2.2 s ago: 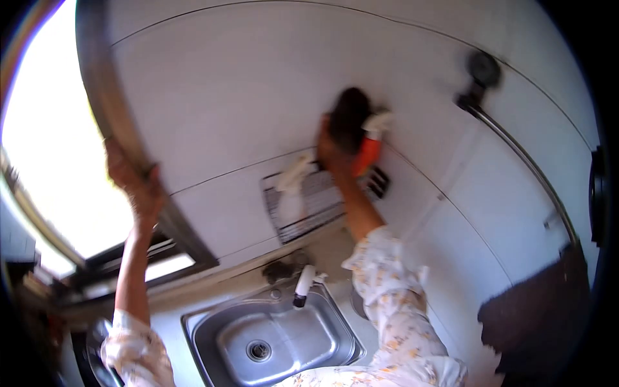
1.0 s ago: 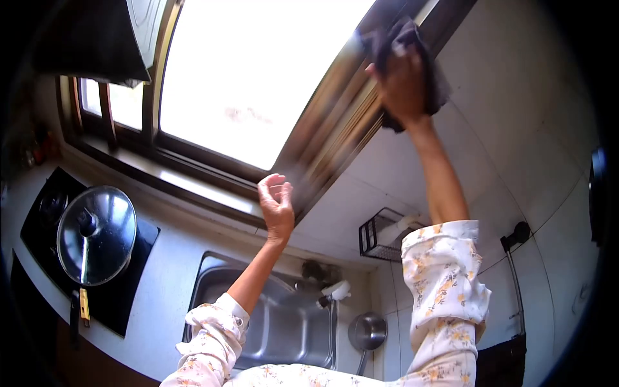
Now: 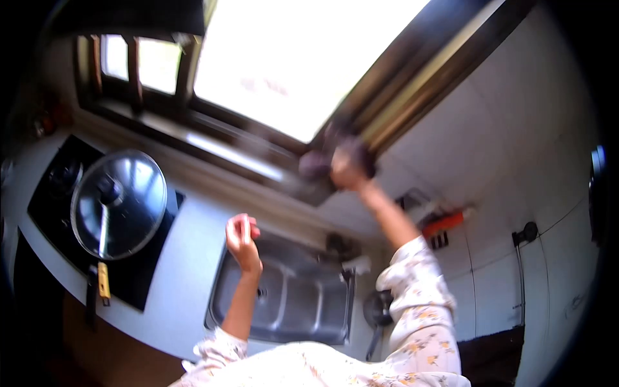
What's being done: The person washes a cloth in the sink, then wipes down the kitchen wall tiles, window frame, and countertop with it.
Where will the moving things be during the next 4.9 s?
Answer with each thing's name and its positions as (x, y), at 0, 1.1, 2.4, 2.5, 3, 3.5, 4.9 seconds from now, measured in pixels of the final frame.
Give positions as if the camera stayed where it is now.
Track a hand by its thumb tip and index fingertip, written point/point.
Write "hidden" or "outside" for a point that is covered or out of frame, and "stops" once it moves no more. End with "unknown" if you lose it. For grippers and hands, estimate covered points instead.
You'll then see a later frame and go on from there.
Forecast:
dark purple-brown cloth: (339, 160) (338, 176) outside outside (355, 94) (346, 84) (263, 139)
left hand: (244, 218)/(248, 218) (337, 163)/(355, 143) (423, 30)/(430, 14) (425, 22)/(433, 7) (361, 104)/(373, 79) (345, 101)/(354, 95) (270, 144)/(266, 145)
right hand: (334, 166)/(338, 160) (444, 145)/(443, 124) (426, 122)/(440, 111) (425, 123)/(439, 111) (426, 124)/(440, 111) (424, 124)/(440, 111) (403, 123)/(430, 114)

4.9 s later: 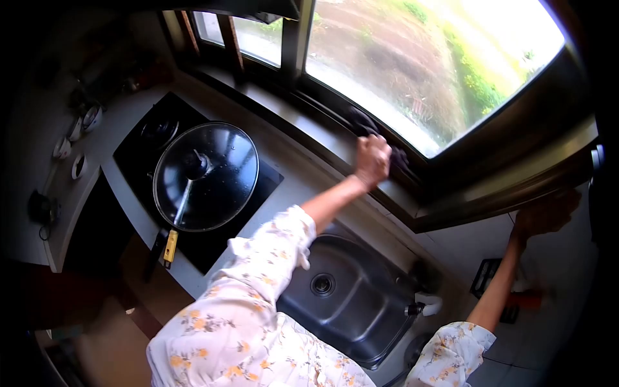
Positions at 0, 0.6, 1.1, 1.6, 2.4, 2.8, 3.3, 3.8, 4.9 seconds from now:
dark purple-brown cloth: (379, 143) (318, 100) (395, 157) (321, 107) (325, 79) (319, 103) (406, 175) (364, 133) (383, 201)
left hand: (386, 151)/(382, 151) (328, 103)/(324, 102) (405, 172)/(404, 171) (321, 103)/(320, 104) (321, 68)/(317, 77) (344, 113)/(337, 112) (425, 193)/(424, 189) (374, 145)/(365, 140) (369, 173)/(376, 171)
right hand: (539, 188)/(570, 192) (552, 201)/(574, 189) (549, 190)/(574, 189) (553, 205)/(573, 194) (554, 204)/(573, 197) (558, 208)/(575, 197) (554, 205)/(572, 196) stops

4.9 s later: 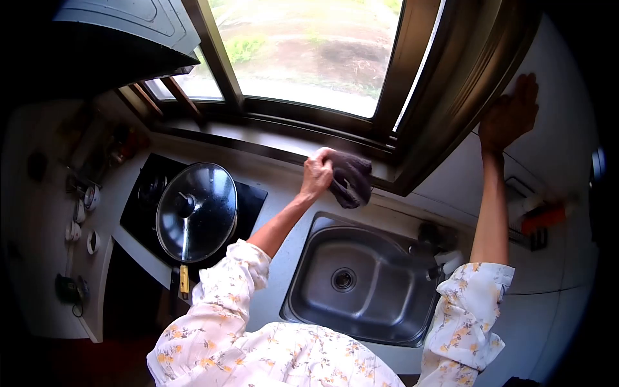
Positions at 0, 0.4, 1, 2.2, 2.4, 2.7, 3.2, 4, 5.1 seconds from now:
dark purple-brown cloth: (348, 178) (236, 133) (370, 201) (227, 310) (175, 287) (139, 232) (132, 138) (149, 144) (144, 99)
left hand: (324, 158)/(331, 153) (249, 127)/(243, 130) (355, 184)/(366, 190) (119, 306)/(121, 298) (103, 281)/(107, 278) (97, 258)/(102, 255) (92, 230)/(96, 229) (141, 169)/(140, 164) (144, 169)/(144, 163)
right hand: (509, 94)/(521, 74) (507, 97)/(521, 76) (459, 103)/(466, 88) (245, 305)/(230, 297) (182, 280)/(166, 265) (127, 216)/(135, 206) (129, 113)/(130, 118) (154, 133)/(153, 131) (139, 104)/(146, 100)

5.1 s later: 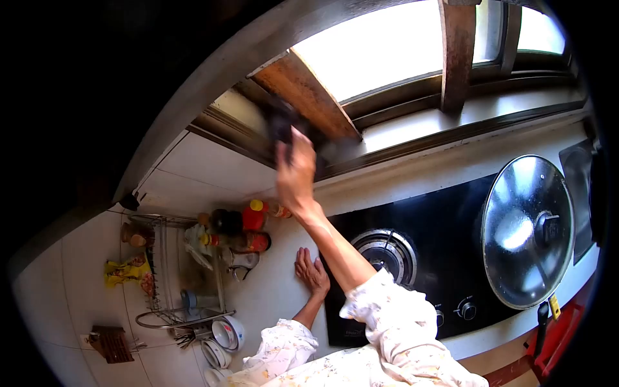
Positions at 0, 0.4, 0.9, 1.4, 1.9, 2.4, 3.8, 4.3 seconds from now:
dark purple-brown cloth: (282, 126) (265, 128) (422, 160) (371, 157) (365, 128) (379, 118) (513, 102) (442, 153)
right hand: (279, 143)/(288, 127) (219, 116)/(223, 93) (428, 148)/(425, 146) (376, 140)/(376, 142) (370, 131)/(365, 118) (386, 121)/(386, 113) (512, 96)/(509, 96) (456, 121)/(456, 115)

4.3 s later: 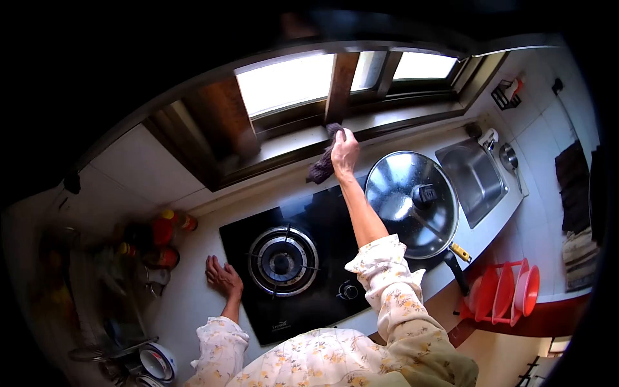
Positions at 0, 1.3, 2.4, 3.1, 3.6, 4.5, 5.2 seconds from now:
dark purple-brown cloth: (326, 155) (228, 158) (226, 221) (236, 221) (213, 277) (234, 342) (214, 298)
left hand: (225, 265)/(215, 257) (223, 265)/(210, 257) (222, 264)/(207, 257) (207, 319)/(204, 316) (228, 352)/(227, 349) (219, 344)/(229, 340) (196, 307)/(213, 288)
right hand: (337, 130)/(337, 127) (228, 172)/(225, 164) (220, 215)/(219, 211) (224, 233)/(226, 226) (222, 291)/(214, 279) (227, 332)/(222, 329) (206, 288)/(219, 283)

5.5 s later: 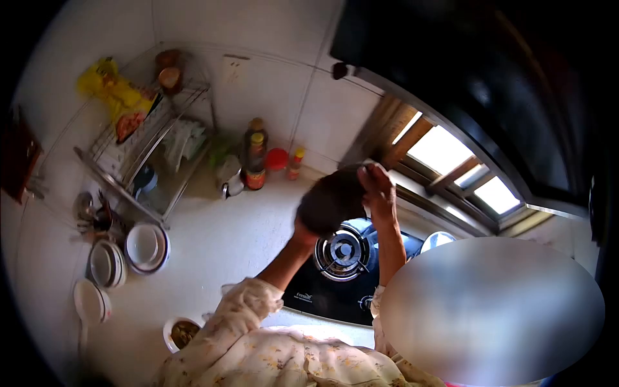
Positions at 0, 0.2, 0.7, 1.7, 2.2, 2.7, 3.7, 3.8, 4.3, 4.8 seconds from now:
dark purple-brown cloth: (334, 198) hidden hidden (318, 81) (352, 137) (329, 65) outside outside (331, 65) (292, 20)
left hand: (303, 197)/(330, 193) (357, 207)/(365, 198) (329, 187)/(356, 193) (351, 85)/(337, 73) (330, 108)/(340, 96) (336, 73)/(355, 67) outside outside (335, 26)/(322, 20) (332, 4)/outside
right hand: (361, 171)/(359, 176) (364, 166)/(360, 159) (365, 160)/(363, 157) (435, 227)/(433, 225) (432, 235)/(430, 233) (428, 237)/(425, 236) (435, 239)/(433, 238) (435, 238)/(433, 237) (427, 241)/(425, 239) (443, 251)/(440, 250)

